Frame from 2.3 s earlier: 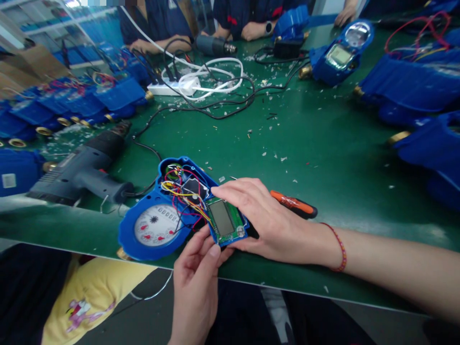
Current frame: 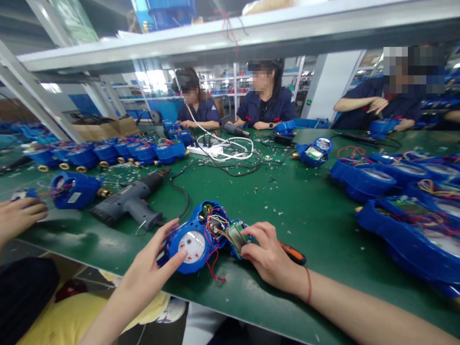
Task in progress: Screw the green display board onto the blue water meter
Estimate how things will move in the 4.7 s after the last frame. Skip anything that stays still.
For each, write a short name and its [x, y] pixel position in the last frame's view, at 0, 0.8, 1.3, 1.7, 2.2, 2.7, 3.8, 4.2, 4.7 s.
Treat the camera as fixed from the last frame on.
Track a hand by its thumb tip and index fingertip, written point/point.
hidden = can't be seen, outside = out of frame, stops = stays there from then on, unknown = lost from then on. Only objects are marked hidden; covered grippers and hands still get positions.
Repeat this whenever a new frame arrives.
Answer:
blue water meter with open housing: [198, 240] [208, 247] [209, 257] [217, 258] [216, 224] [216, 237] [219, 250] [213, 258] [212, 251]
green display board in blue tray: [239, 238] [246, 219] [253, 246] [260, 274] hidden hidden hidden hidden hidden
left hand: [185, 245]/[178, 223] [198, 244]/[196, 232] [205, 253]/[207, 245] [207, 260]/[211, 238] unknown
right hand: [246, 249]/[244, 256] [265, 225]/[259, 224] [225, 221]/[220, 224] [232, 227]/[238, 231] [220, 222]/[222, 216] [229, 220]/[231, 223] [225, 222]/[223, 219] [220, 219]/[216, 217] [217, 220]/[217, 220]

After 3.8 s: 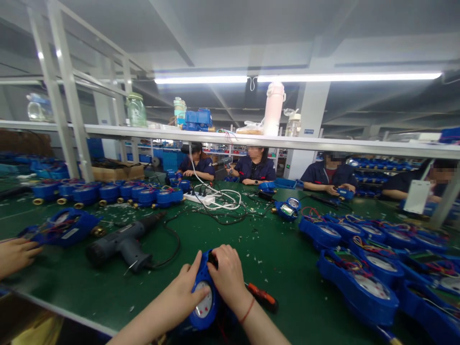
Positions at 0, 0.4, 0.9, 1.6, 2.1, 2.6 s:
blue water meter with open housing: [203, 292] [196, 304] [196, 295] [195, 304] [195, 306] [189, 305]
left hand: [204, 286]/[198, 252] [209, 279]/[205, 256] [207, 295]/[206, 252] [215, 270]/[210, 253] [208, 290]/[209, 253] [203, 289]/[200, 254]
right hand: [211, 265]/[210, 261] [208, 261]/[204, 260] [205, 262]/[204, 263] [209, 268]/[207, 267] [209, 268]/[207, 264] [192, 298]/[204, 287]

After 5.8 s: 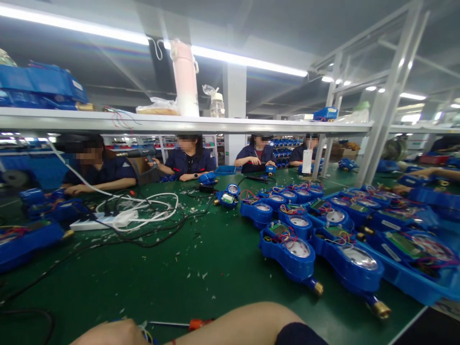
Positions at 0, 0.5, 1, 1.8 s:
blue water meter with open housing: hidden [108, 337] outside outside

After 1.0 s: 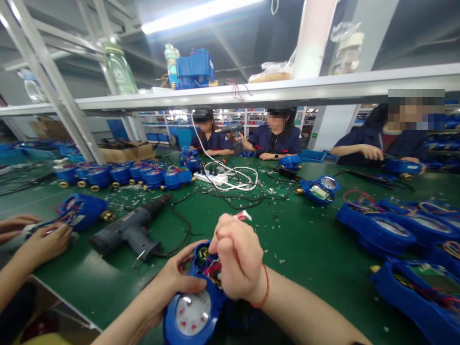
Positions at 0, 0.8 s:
blue water meter with open housing: [215, 278] [205, 307]
right hand: [213, 259]/[209, 271] [241, 231]/[241, 240]

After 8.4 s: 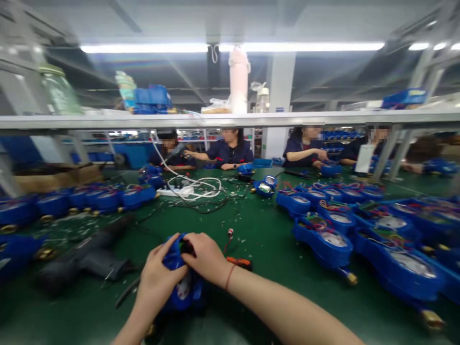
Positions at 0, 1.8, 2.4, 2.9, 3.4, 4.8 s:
blue water meter with open housing: [181, 276] hidden hidden [172, 264] stops
green battery with red and black leads: [186, 247] hidden hidden [186, 238] [172, 239] [237, 238]

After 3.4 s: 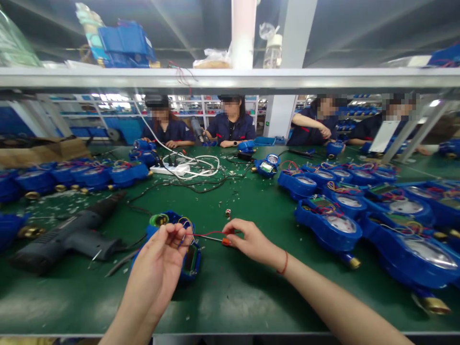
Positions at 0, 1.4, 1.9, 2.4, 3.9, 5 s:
green battery with red and black leads: [160, 221] [235, 221] [231, 254] [225, 251] [222, 259] [218, 262]
left hand: [167, 229]/[173, 228] [248, 230]/[248, 234] unknown
right hand: [228, 237]/[224, 239] [251, 232]/[249, 231] [245, 279]/[240, 280] [242, 259]/[240, 264] [241, 268]/[240, 278] [241, 260]/[245, 270]

